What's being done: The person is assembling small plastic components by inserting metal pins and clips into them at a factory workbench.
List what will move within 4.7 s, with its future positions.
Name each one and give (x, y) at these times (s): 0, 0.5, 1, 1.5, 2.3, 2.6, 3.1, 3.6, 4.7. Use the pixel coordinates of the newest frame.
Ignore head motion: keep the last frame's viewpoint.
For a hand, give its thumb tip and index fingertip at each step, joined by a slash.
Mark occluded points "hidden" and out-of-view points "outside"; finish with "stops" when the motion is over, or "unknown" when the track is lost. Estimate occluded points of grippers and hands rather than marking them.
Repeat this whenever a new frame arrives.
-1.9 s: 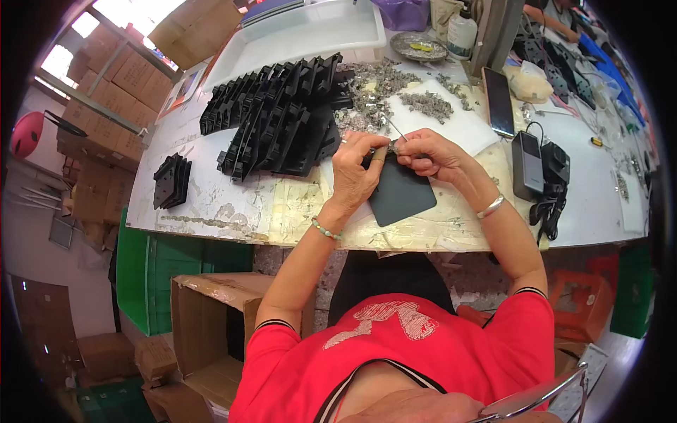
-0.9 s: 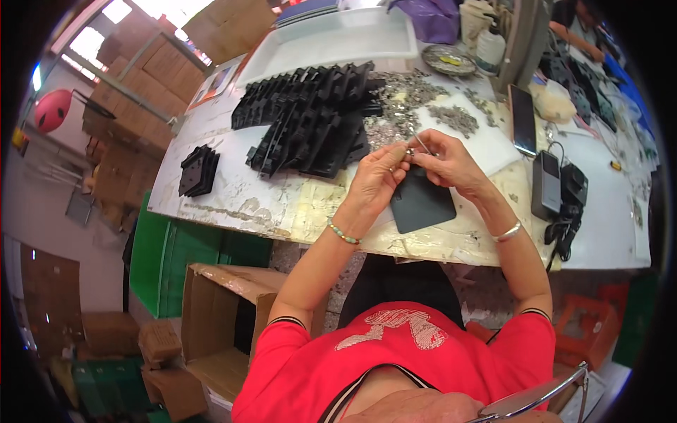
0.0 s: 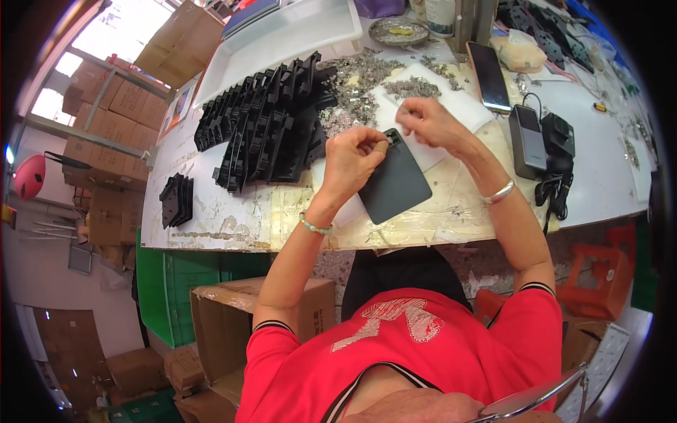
thin metal pin tool: (403, 110) (406, 108) (405, 110) (405, 116) (406, 113) (404, 114) (402, 116) (402, 118) (389, 150)
left hand: (384, 146)/(384, 143) (390, 146)/(388, 141) (392, 143)/(392, 138) (390, 141)/(393, 137) (396, 141)/(394, 137) (394, 146)/(395, 140) (394, 147)/(394, 143) (393, 146)/(393, 142) (373, 165)/(366, 152)
right hand: (397, 124)/(402, 131) (405, 122)/(409, 130) (404, 125)/(410, 132) (403, 138)/(409, 139) (406, 132)/(409, 139) (404, 131)/(410, 138) (401, 139)/(408, 142) (403, 141)/(409, 141) (401, 154)/(404, 154)

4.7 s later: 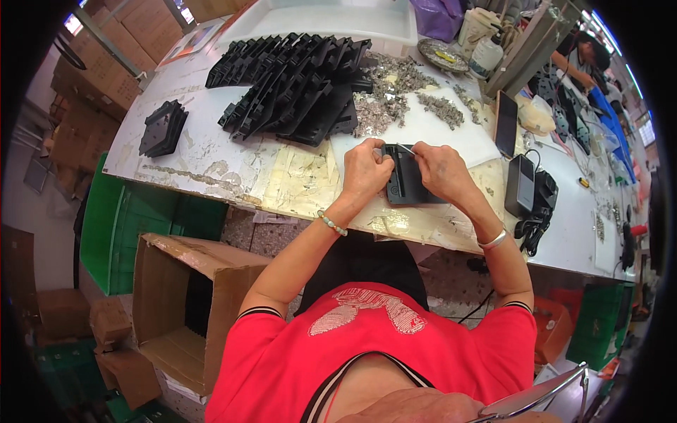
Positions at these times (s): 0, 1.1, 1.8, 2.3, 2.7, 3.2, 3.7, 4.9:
black plastic plate: (410, 177) (413, 178) (410, 175) (409, 174) (419, 182) (419, 172) (420, 176) (424, 158)
thin metal pin tool: (407, 150) (402, 151) (398, 153) (396, 152) (413, 149) (435, 146) (456, 143) hidden
left hand: (386, 159)/(381, 145) (395, 166)/(389, 148) (390, 161)/(384, 144) (391, 163)/(386, 146) (392, 161)/(388, 148) (391, 162)/(386, 145) (387, 159)/(387, 142) (360, 159)/(369, 141)
right hand: (418, 158)/(418, 159) (417, 164)/(418, 161) (411, 166)/(412, 163) (405, 163)/(406, 160) (397, 168)/(402, 155) (425, 146)/(429, 151) (448, 154)/(447, 161) (446, 192)/(446, 184)

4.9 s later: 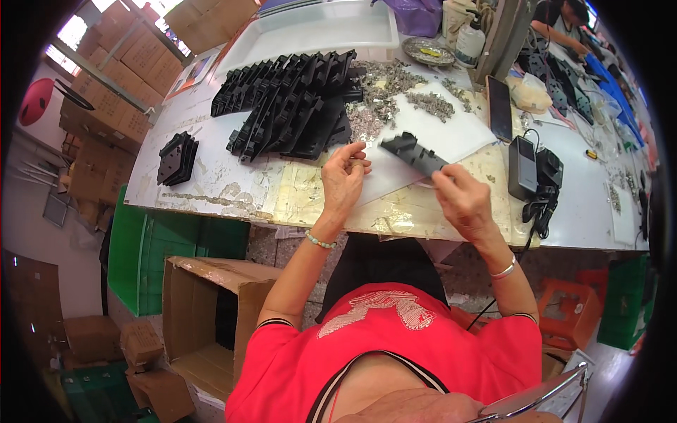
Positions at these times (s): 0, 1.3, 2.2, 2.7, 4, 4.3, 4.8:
black plastic plate: (416, 154) (414, 181) stops
thin metal pin tool: hidden hidden (401, 113) hidden (447, 108) (432, 119) (445, 98)
left hand: (360, 164)/(366, 146) (381, 180)/(375, 167) (382, 176)/(373, 164) (382, 177)/(373, 164) (383, 174)/(379, 159) stops
right hand: (443, 184)/(440, 176) (363, 122)/(373, 160) (383, 106)/(392, 142) (411, 91)/(412, 121) (426, 97)/(426, 131) (411, 109)/(410, 140) (422, 91)/(422, 120)

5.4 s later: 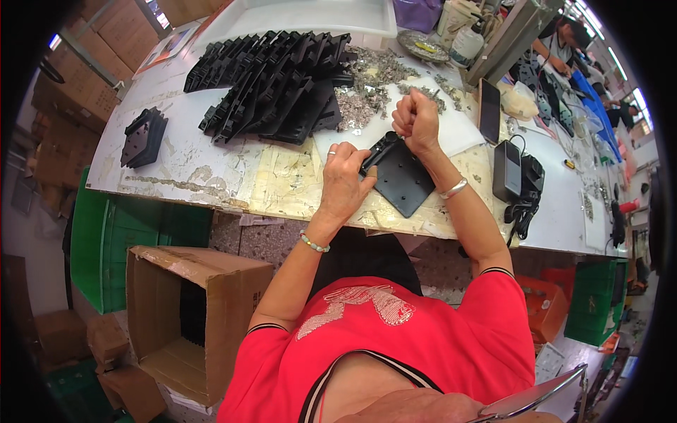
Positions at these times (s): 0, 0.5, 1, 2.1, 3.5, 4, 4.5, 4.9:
black plastic plate: (400, 176) (397, 169) (403, 166) (209, 154) (141, 124) (138, 121) stops
thin metal pin tool: (435, 93) (393, 104) (406, 114) (369, 228) (346, 214) (337, 217) stops
left hand: (371, 170)/(367, 154) (366, 165)/(363, 151) (372, 162)/(362, 139) (202, 190)/(217, 190) (131, 144)/(137, 149) (137, 139)/(129, 142) (262, 118)/(259, 113) (200, 134)/(199, 113)
right hand: (415, 87)/(416, 117) (386, 121)/(394, 124) (395, 124)/(397, 118) (343, 201)/(335, 199) (338, 203)/(334, 199) (338, 206)/(342, 203) (337, 207)/(339, 204) (338, 205)/(334, 201)

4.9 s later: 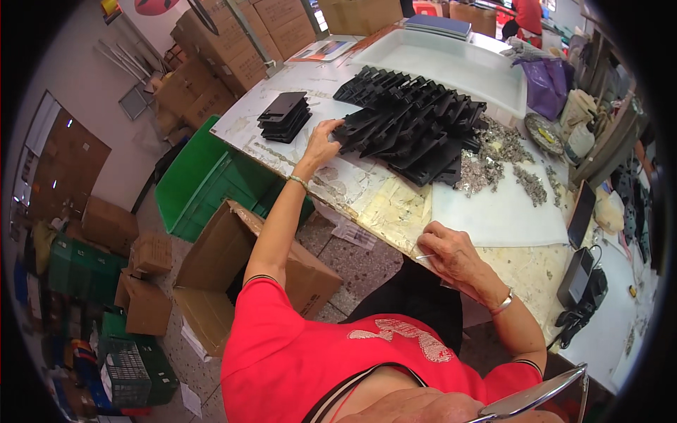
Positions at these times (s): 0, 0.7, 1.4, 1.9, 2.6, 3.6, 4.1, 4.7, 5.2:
black plastic plate: (352, 121) (339, 115) (455, 230) (467, 227) (479, 239) (483, 236) (481, 237) (485, 243) (485, 243)
thin metal pin tool: (424, 256) (417, 254) (475, 206) (506, 176) (508, 179) (505, 199) (504, 200) (498, 197) (493, 194)
left hand: (338, 140)/(344, 123) (321, 128)/(319, 123) (436, 216)/(437, 215) (450, 207)/(453, 203) (476, 202)/(487, 201) (461, 192)/(468, 189) (463, 196)/(466, 196) (475, 194)/(474, 192) (471, 201)/(470, 200)
right hand: (428, 251)/(427, 247) (427, 249)/(430, 245) (499, 188)/(499, 185) (501, 193)/(502, 192) (503, 193)/(504, 192) (494, 196)/(495, 194) (493, 198)/(494, 196) (485, 194)/(485, 196) (480, 196)/(479, 202)

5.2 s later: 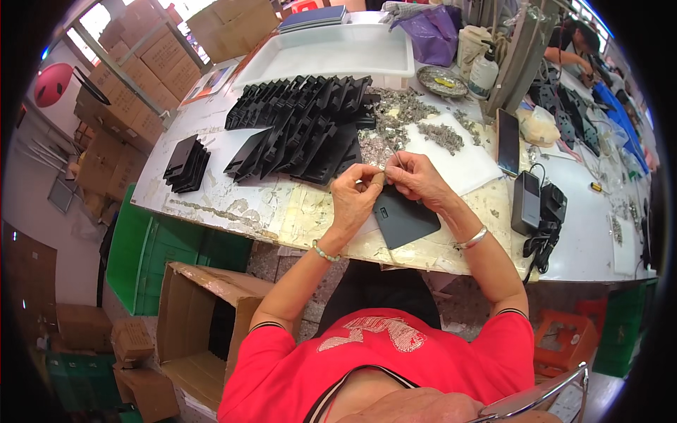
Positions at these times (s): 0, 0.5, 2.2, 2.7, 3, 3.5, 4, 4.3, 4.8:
thin metal pin tool: (400, 161) (383, 172) (400, 156) (385, 180) (384, 180) (400, 160) (395, 167) (394, 167) (385, 174)
small metal clip: (382, 168) (371, 178) hidden (368, 197) (370, 197) (367, 196) (368, 192) (369, 193) hidden
left hand: (381, 176)/(380, 176) (368, 182)/(368, 178) (375, 205)/(373, 200) (367, 199)/(366, 198) (369, 200)/(370, 196) stops
right hand: (386, 169)/(388, 175) (374, 183)/(376, 190) (389, 165)/(392, 180) (375, 197)/(378, 200) (374, 197)/(379, 204) (386, 175)/(384, 183) (382, 178)/(383, 187) (382, 177)/(382, 187) (381, 190)/(378, 197)

